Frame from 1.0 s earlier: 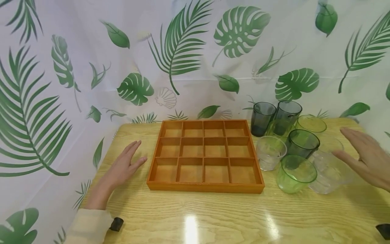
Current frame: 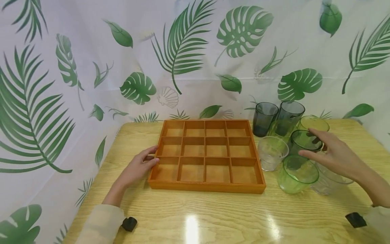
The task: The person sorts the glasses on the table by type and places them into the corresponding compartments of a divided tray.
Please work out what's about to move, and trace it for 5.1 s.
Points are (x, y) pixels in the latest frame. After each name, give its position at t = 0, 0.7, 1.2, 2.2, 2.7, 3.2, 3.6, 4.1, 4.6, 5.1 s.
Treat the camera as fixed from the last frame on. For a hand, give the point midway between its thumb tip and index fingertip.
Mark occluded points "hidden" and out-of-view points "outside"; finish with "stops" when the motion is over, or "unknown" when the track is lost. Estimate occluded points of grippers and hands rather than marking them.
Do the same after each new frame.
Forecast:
dark gray glass: (302, 147) (303, 147) (307, 139) (310, 131) (292, 131) (265, 134) (245, 135) (220, 139) (201, 144) (200, 141)
right hand: (300, 138) (300, 140) (304, 130) (310, 118) (292, 118) (266, 120) (247, 122) (223, 128) (205, 132) (203, 129)

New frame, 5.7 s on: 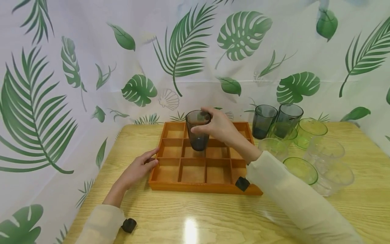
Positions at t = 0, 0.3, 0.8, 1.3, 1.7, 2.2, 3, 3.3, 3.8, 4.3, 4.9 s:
dark gray glass: (199, 130) (199, 124) (196, 118) (195, 123) stops
right hand: (202, 119) (203, 113) (200, 109) (199, 115) (200, 114) (212, 108) (261, 105) (276, 106) (297, 106) (300, 105) (294, 105)

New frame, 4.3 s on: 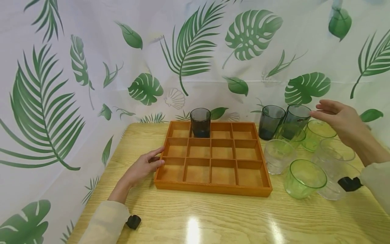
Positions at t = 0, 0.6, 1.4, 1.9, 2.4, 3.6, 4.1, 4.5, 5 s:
dark gray glass: (294, 121) (294, 121) (294, 121) (295, 120) (303, 105) (310, 110) (296, 118) (281, 126) (256, 137)
right hand: (309, 106) (303, 106) (297, 112) (295, 113) (306, 96) (314, 98) (299, 105) (284, 114) (259, 123)

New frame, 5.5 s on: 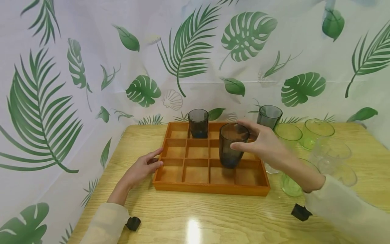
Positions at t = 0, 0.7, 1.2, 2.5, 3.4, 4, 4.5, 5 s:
dark gray glass: (233, 145) (223, 135) (226, 123) (219, 123) stops
right hand: (236, 131) (227, 122) (230, 112) (227, 111) (267, 102) (282, 106) (277, 108) (269, 112)

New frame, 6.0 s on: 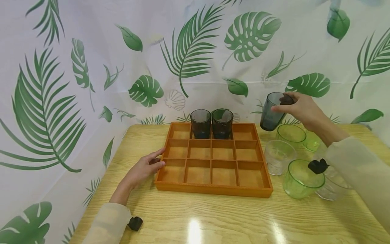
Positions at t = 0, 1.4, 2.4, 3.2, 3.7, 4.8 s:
dark gray glass: (274, 112) (259, 116) (247, 115) (245, 122) stops
right hand: (277, 101) (261, 104) (249, 104) (248, 114) (251, 113) (304, 115)

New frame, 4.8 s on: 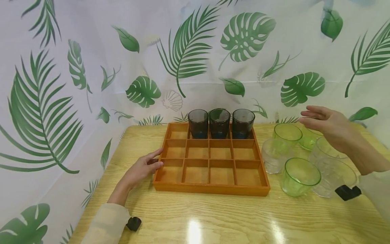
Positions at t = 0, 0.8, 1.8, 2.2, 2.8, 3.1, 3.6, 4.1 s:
light green glass: (312, 138) (312, 138) (314, 134) (315, 133) (318, 129) (325, 121) (336, 117) (345, 121)
right hand: (300, 113) (330, 118) (318, 126) (316, 126) (320, 122) (328, 115) (342, 108) (352, 111)

